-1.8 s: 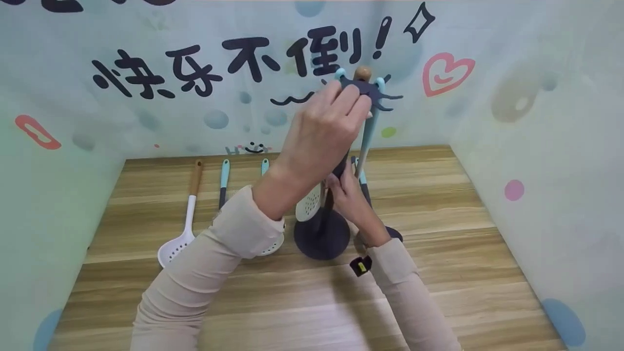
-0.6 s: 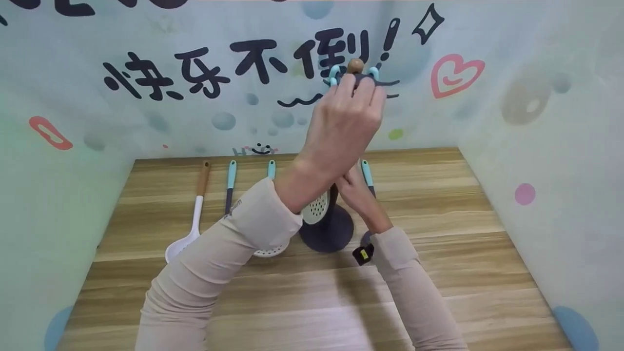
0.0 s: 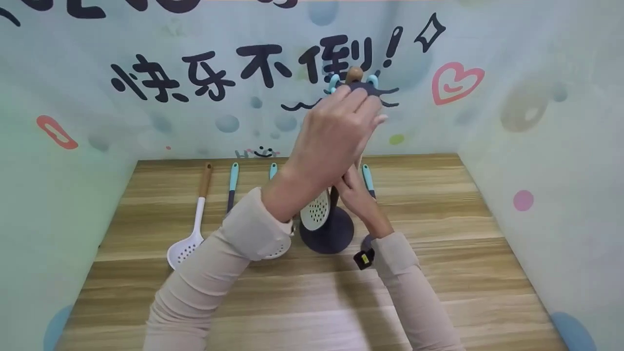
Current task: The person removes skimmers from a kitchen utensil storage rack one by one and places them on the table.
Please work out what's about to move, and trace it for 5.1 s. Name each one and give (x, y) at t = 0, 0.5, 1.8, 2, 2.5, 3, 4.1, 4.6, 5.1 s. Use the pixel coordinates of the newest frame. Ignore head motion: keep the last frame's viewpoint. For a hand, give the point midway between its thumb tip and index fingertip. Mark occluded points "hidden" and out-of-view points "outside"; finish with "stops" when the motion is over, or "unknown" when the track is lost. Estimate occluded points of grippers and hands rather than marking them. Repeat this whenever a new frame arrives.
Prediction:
large cream skimmer with teal handle: (317, 200) (317, 200) (285, 166) (252, 168) (163, 181) (120, 185) (164, 209) (161, 214) (157, 221)
dark rotating utensil rack: (336, 183) (342, 163) stops
left hand: (375, 101) (325, 120) (290, 151) (256, 152) (168, 160) (119, 163) (169, 200) unknown

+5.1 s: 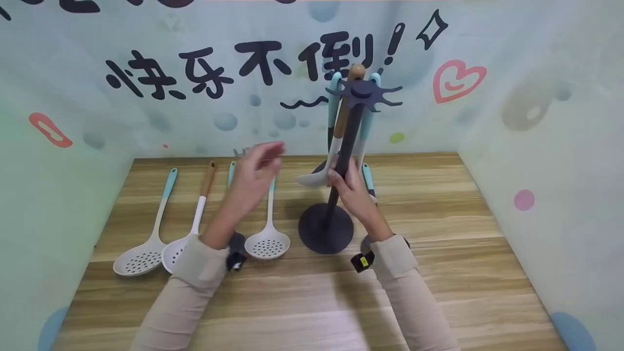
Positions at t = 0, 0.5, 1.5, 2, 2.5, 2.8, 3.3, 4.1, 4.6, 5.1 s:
small white skimmer with teal handle: (362, 151) (362, 151) (362, 151) (362, 151) (362, 151) (362, 151) (362, 151) (362, 151) (362, 151) (369, 169)
left hand: (278, 145) (353, 131) (358, 137) (359, 137) (359, 135) (356, 135) (356, 133) (362, 132) stops
right hand: (328, 161) (335, 150) (381, 95) (369, 100) (375, 99) (370, 98) (351, 93) (356, 90) (379, 144) (358, 178)

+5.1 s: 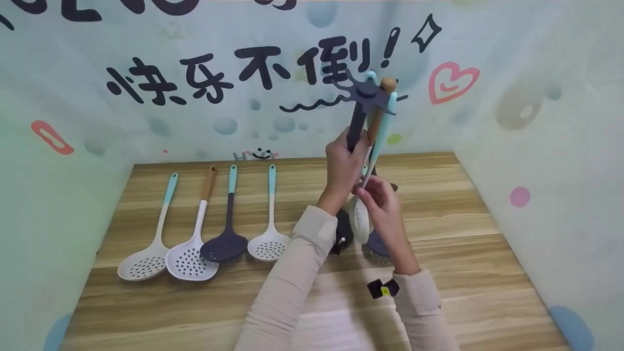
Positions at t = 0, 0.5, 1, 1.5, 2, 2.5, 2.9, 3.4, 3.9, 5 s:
small white skimmer with teal handle: (371, 170) (381, 168) (413, 172) (422, 179) (409, 202) (403, 206) stops
white skimmer with wooden handle: (372, 135) (372, 135) (372, 135) (372, 135) (372, 135) (372, 135) (372, 135) (372, 135) (369, 131) (379, 149)
right hand: (358, 178) (371, 180) (398, 181) (420, 180) (408, 202) (401, 205) (404, 169) (360, 148) (356, 142) (372, 155)

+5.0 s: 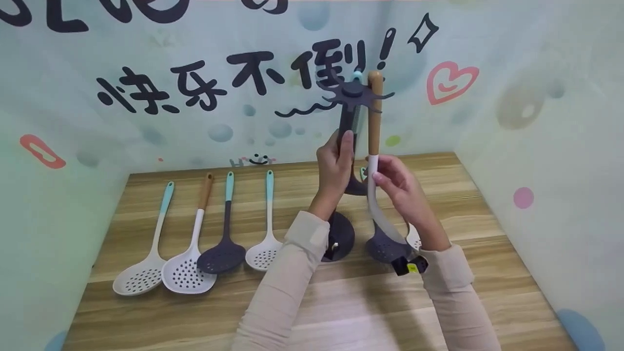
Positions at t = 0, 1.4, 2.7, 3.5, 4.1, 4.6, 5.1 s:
white skimmer with wooden handle: (373, 164) (468, 179) (433, 205) (433, 209) stops
right hand: (370, 161) (464, 163) (424, 201) (421, 187) (394, 97) (379, 86) (380, 85)

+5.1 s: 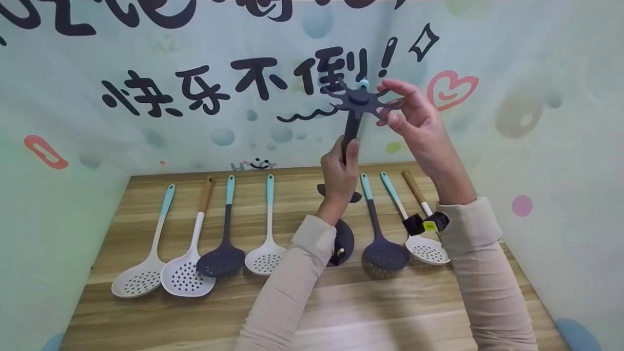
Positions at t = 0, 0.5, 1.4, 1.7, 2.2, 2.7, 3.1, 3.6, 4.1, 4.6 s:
dark gray skimmer with teal handle: (359, 134) (359, 134) (359, 134) (359, 134) (359, 134) (363, 164) (367, 165) (380, 167) (389, 167) (400, 164)
right hand: (382, 92) (380, 94) (355, 95) (384, 99) (370, 152) (362, 160) (367, 160) (379, 160) (388, 160) (397, 157)

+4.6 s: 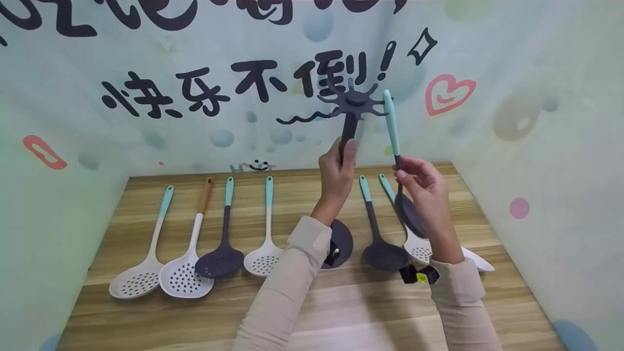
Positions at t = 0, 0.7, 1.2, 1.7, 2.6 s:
dark gray skimmer with teal handle: (399, 166) (460, 170) (502, 180) (494, 197) (461, 199)
right hand: (396, 159) (459, 160) (500, 169) (493, 182) (456, 198)

